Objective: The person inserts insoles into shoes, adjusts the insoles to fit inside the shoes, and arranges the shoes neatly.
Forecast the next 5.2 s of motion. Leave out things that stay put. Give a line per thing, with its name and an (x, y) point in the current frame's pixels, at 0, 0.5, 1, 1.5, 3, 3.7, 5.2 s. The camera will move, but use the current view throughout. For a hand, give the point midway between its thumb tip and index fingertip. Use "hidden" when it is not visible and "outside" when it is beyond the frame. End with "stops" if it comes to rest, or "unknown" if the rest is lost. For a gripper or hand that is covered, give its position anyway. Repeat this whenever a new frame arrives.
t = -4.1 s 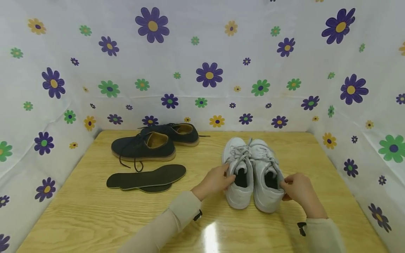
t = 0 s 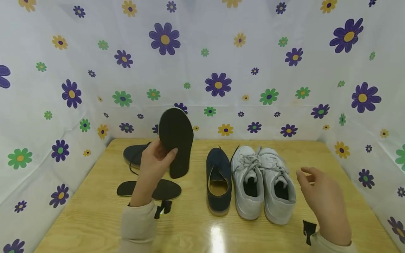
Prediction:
navy lace-up shoe: (218, 179) (218, 179) (218, 179) (218, 179) (220, 173) (219, 163) (217, 162)
black insole: (177, 143) (200, 150) (217, 159) (230, 163) (247, 220) (224, 204) (217, 195)
left hand: (173, 146) (194, 148) (179, 147) (201, 156) (210, 180) (208, 175) (208, 174)

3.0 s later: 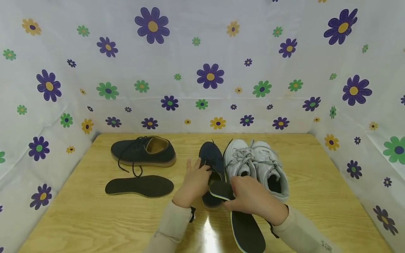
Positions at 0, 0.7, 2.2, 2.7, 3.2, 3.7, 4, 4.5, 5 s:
navy lace-up shoe: (213, 169) (212, 158) (209, 158) (210, 162) (211, 160) (211, 161) (212, 162) (212, 164) (213, 168)
black insole: (241, 216) (218, 200) (210, 191) (209, 178) (206, 193) (207, 181) (209, 177) (210, 177) (209, 181)
left hand: (203, 176) (201, 171) (200, 170) (199, 169) (202, 172) (200, 171) (200, 171) (201, 171) (196, 167)
right hand: (222, 195) (204, 184) (199, 180) (200, 192) (201, 179) (203, 183) (203, 184) (196, 183) (199, 194)

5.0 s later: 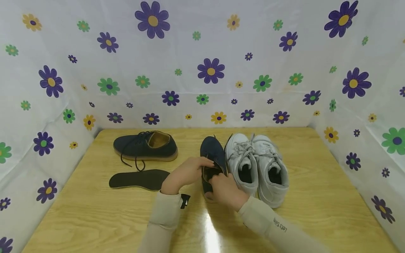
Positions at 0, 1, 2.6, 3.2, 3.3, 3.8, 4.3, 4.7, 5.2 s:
navy lace-up shoe: (214, 162) (209, 152) stops
navy lace-up shoe: (146, 146) (177, 150) (187, 169) stops
black insole: (141, 179) (141, 179) (146, 180) (145, 183) (150, 176) (193, 145) (204, 141) (220, 154) (217, 161)
left hand: (198, 161) (186, 159) (148, 172) (144, 174) (146, 166) (170, 141) (178, 142) (178, 146) (194, 163)
right hand: (201, 187) (200, 185) (198, 186) (199, 186) (199, 185) (218, 154) (223, 147) (231, 153) (229, 150)

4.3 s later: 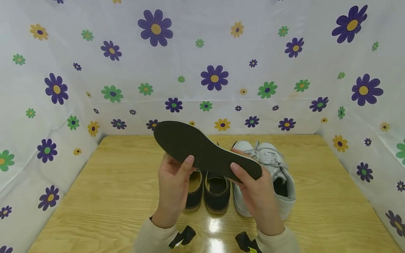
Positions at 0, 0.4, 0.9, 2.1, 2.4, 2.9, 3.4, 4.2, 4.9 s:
navy lace-up shoe: (193, 181) (193, 181) (193, 181) (193, 170) (193, 168) (193, 160) (193, 165) (194, 166) (192, 170)
black insole: (206, 152) (224, 166) (222, 175) (224, 207) (215, 206) (199, 202) (197, 213) (190, 207) (190, 178)
left hand: (180, 151) (179, 155) (197, 173) (185, 168) stops
right hand: (227, 157) (235, 163) (233, 160) (209, 188) (198, 187) (184, 183) (182, 190) (182, 188) (184, 193)

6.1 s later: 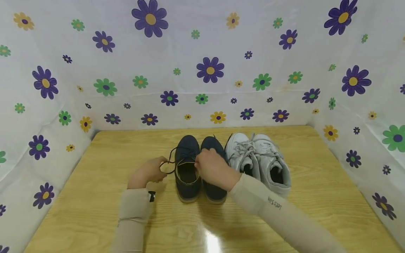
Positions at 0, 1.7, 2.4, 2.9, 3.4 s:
left hand: (164, 163) (193, 142) (203, 146) (197, 153) unknown

